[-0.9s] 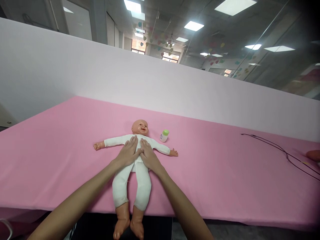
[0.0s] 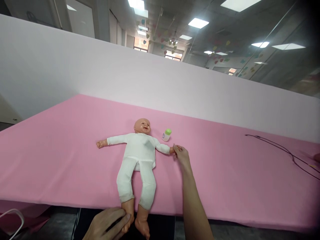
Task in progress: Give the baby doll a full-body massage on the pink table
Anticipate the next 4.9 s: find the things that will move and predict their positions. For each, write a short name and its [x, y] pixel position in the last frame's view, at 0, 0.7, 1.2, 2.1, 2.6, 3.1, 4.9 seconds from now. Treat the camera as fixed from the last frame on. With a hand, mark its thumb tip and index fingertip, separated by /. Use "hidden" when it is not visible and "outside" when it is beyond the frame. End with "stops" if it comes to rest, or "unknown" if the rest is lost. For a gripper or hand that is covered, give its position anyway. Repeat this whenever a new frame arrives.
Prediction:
left hand: [122, 226]/[131, 215] [130, 150]/[131, 147] [105, 210]/[108, 202] unknown

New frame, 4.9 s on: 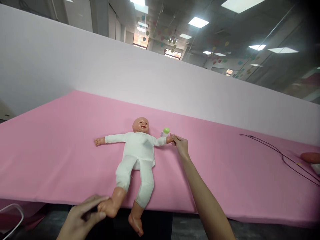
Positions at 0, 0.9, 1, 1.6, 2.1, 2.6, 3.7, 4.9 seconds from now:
left hand: [107, 210]/[110, 202] [106, 205]/[108, 196] [113, 188]/[114, 182] [111, 209]/[114, 201] [102, 201]/[103, 197] [108, 144]/[105, 144] [138, 136]/[137, 134] [118, 125]/[118, 129]
right hand: [171, 135]/[171, 142] [171, 136]/[171, 143] [165, 136]/[165, 142] [173, 136]/[173, 141] [172, 152]/[171, 155] [142, 234]/[149, 192] [143, 158]/[141, 152] [162, 211]/[158, 196]

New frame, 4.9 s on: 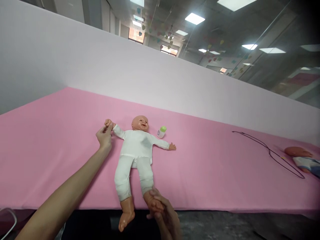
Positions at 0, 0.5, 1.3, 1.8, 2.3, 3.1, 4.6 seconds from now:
left hand: [114, 124]/[114, 128] [132, 134]/[131, 132] [131, 134]/[130, 131] [121, 126]/[121, 127] [121, 127]/[120, 126] [122, 128]/[121, 128] [107, 126]/[103, 122]
right hand: [160, 210]/[155, 195] [156, 158]/[151, 154] [152, 159]/[149, 154] [150, 188]/[149, 176] [150, 191]/[147, 180] [150, 184]/[147, 174] [176, 188]/[169, 185]

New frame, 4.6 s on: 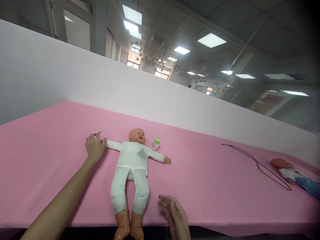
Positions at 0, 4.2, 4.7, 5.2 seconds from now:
baby doll in white bodysuit: [133, 164] [130, 171] stops
left hand: [105, 138]/[101, 133] [146, 154]/[148, 153] [157, 131]/[159, 139] [149, 141]/[156, 141]
right hand: [170, 199]/[164, 197] [149, 152]/[144, 155] [157, 141]/[154, 139] [148, 141]/[147, 133]

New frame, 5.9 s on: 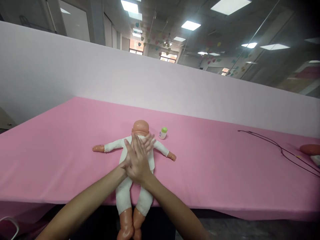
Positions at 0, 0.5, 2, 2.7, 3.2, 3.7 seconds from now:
left hand: [147, 140]/[147, 130] [132, 133]/[145, 134] [136, 148]/[138, 152] [135, 156]/[135, 161] [132, 165]/[135, 171] [135, 152]/[134, 158]
right hand: [121, 158]/[127, 135] [125, 157]/[127, 140] [144, 148]/[141, 151] [142, 157]/[139, 160] [144, 165]/[140, 166] [146, 154]/[143, 158]

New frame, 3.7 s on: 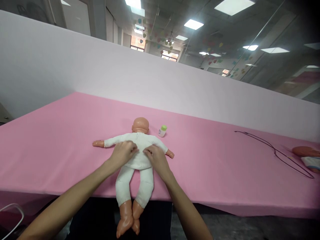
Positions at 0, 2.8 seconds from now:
right hand: [145, 150]/[143, 154] [142, 161]/[140, 164]

